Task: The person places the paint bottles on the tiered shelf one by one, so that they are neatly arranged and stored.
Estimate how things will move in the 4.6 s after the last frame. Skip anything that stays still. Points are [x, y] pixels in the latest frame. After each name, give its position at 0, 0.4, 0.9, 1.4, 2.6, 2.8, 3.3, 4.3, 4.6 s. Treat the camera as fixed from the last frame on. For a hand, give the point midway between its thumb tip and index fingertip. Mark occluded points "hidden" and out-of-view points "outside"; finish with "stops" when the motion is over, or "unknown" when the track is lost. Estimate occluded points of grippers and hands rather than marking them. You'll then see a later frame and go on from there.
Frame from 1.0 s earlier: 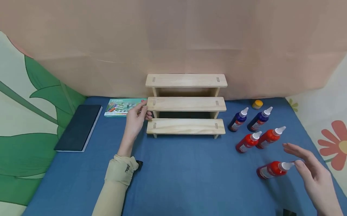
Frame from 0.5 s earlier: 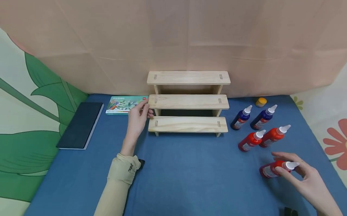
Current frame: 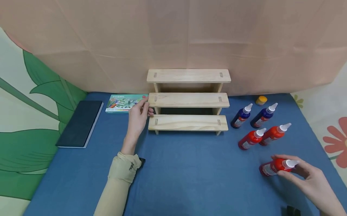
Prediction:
red paint bottle: [276, 167] [274, 162] [275, 141] [261, 124] [234, 98] [231, 93] [227, 87] [224, 88] [224, 88]
right hand: [273, 162] [272, 157] [276, 134] [260, 117] [235, 90] [232, 86] [227, 80] [225, 78] [230, 76]

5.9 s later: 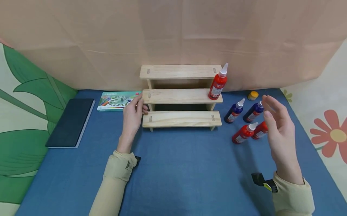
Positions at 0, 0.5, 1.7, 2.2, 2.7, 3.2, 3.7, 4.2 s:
red paint bottle: [244, 133] [244, 133] [244, 133] [244, 133] [244, 133] [244, 133] [242, 131] [240, 125]
right hand: [264, 103] [261, 112] [248, 128] [246, 129] [247, 130] [247, 129] [246, 126] [244, 120]

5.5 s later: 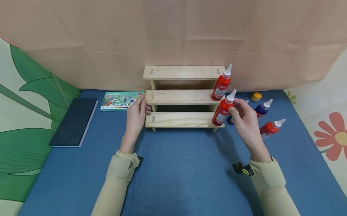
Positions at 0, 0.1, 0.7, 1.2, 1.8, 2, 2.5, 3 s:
red paint bottle: [223, 110] [221, 108] [199, 91] [191, 85] [186, 86] stops
right hand: [226, 102] [223, 100] [201, 82] [193, 77] [187, 78] [186, 79] [187, 80] [193, 78]

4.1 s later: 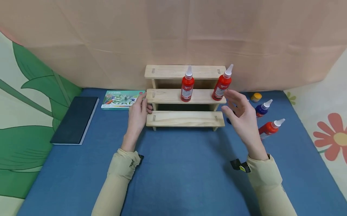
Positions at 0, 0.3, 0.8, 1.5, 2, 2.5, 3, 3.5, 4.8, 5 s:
orange-red paint bottle: [269, 129] [269, 129] [269, 129] [269, 129] [269, 129] [269, 129] [271, 129] [271, 129] [266, 131] [261, 132]
right hand: [222, 98] [236, 104] [257, 119] [275, 133] [285, 135] [280, 131] [271, 127] [268, 125] [260, 125] [254, 125]

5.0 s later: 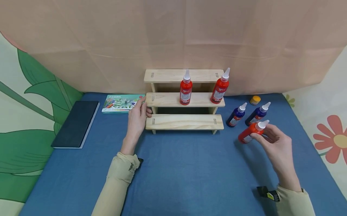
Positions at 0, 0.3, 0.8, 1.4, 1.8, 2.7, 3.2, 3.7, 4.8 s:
orange-red paint bottle: [252, 133] [241, 130] [224, 126] [207, 124] [196, 122] [176, 113] [168, 106] [161, 101] [157, 90]
right hand: [253, 127] [240, 124] [223, 121] [205, 117] [194, 115] [173, 107] [164, 100] [157, 94] [151, 82]

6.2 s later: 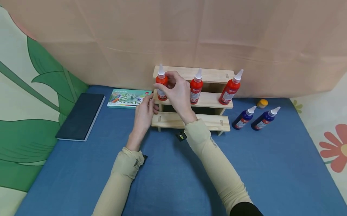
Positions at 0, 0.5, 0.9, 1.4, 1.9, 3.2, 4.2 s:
right hand: [157, 79] [159, 79] [164, 82] [178, 91] [198, 95] [247, 94] [254, 104]

